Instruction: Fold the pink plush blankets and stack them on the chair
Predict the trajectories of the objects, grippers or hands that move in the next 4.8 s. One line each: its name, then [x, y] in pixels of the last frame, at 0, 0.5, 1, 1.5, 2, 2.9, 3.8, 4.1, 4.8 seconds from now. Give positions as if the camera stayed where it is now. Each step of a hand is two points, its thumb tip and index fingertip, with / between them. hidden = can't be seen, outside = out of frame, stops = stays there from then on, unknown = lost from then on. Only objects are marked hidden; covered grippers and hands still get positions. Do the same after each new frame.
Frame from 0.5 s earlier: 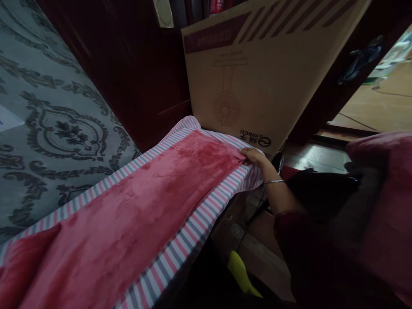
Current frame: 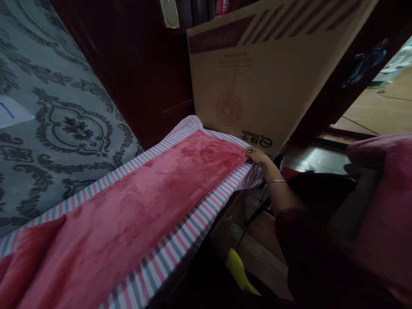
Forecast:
pink plush blanket: [132, 210] [133, 212] [123, 209] [136, 200] [131, 207] [150, 197] [161, 191] [172, 193] [182, 188]

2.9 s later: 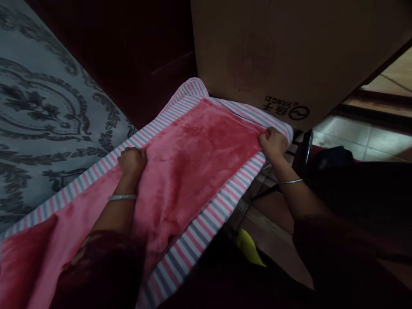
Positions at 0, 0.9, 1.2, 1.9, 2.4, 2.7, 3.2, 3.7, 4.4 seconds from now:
pink plush blanket: [151, 187] [164, 179] [176, 180] [188, 173] [192, 169] [193, 164] [192, 165] [191, 166] [182, 170]
left hand: [145, 149]/[138, 152] [174, 126]/[168, 129] [174, 116]/[172, 120] [203, 101]/[197, 101] [194, 97]/[193, 99] [198, 94]/[189, 94] [194, 94]/[191, 98] [191, 89]/[190, 91] [184, 106]/[182, 111]
right hand: [262, 133]/[263, 134] [261, 133]/[261, 133] [262, 131]/[261, 132] [263, 130]/[260, 129] [258, 122]/[257, 123] [268, 114]/[259, 124] [256, 122]/[256, 124] [263, 117]/[263, 118] [263, 122]/[263, 122]

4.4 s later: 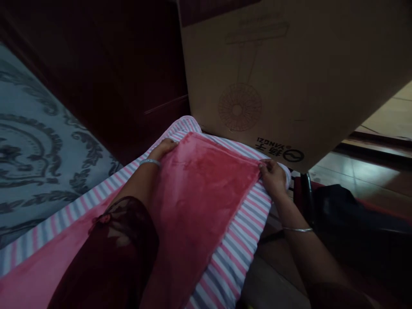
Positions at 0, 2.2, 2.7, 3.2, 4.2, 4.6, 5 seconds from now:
pink plush blanket: [171, 219] [129, 253] outside outside outside outside outside
right hand: [260, 164]/[259, 163] [266, 161]/[265, 157] [268, 166]/[268, 161] [235, 186]/[233, 173] [186, 287]/[169, 273] [185, 307]/[175, 295] outside

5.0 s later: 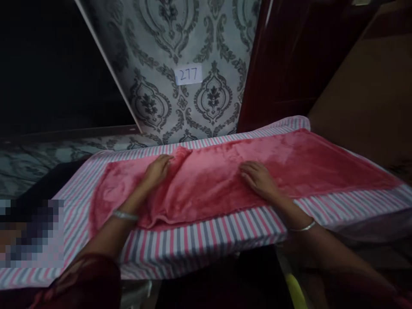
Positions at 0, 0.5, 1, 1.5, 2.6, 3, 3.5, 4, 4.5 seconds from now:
pink plush blanket: [219, 179] [214, 178] [207, 177] [206, 181] [217, 179] [220, 179] [218, 181] [206, 182] [211, 181]
left hand: [169, 163]/[174, 159] [171, 157]/[168, 158] [161, 153]/[160, 154] [190, 149]/[186, 152] [217, 161]/[216, 151] [210, 163]/[208, 155] [165, 188]/[167, 177] [104, 214]/[101, 220] [75, 214]/[77, 200]
right hand: [243, 173]/[238, 169] [245, 169]/[241, 162] [246, 166]/[242, 161] [238, 144]/[236, 139] [245, 161]/[245, 151] [245, 163]/[245, 154] [232, 171]/[230, 163] [223, 180]/[221, 171] [223, 180]/[220, 171]

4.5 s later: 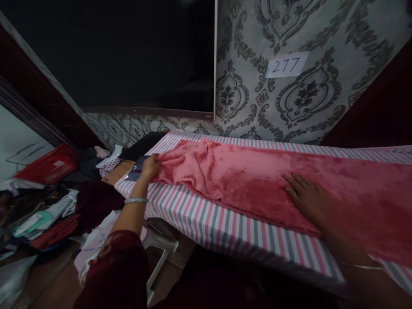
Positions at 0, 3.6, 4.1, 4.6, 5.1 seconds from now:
pink plush blanket: [274, 182] [281, 185] [272, 183] [258, 181] [246, 182]
right hand: [287, 187]/[285, 176] [231, 207]/[223, 189] [211, 201]/[205, 186] [178, 184]/[176, 171] [152, 176]/[147, 174]

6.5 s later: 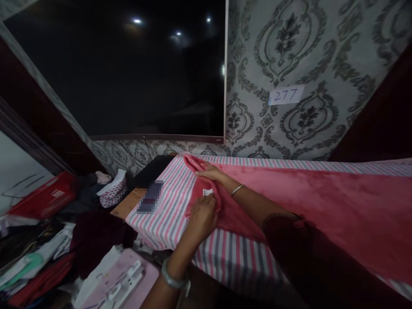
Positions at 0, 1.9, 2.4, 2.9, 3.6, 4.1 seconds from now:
pink plush blanket: [303, 202] [360, 211] [357, 213] [353, 215] [360, 214] [364, 213]
left hand: [215, 210]/[219, 205] [303, 230]/[302, 228] [317, 230]/[313, 222] [269, 232]/[267, 227] [243, 237]/[244, 237] [241, 240]/[248, 233]
right hand: [194, 173]/[198, 162] [277, 177]/[279, 167] [298, 211]/[296, 207] [301, 208]/[295, 197] [293, 199]/[292, 185] [278, 175]/[283, 164]

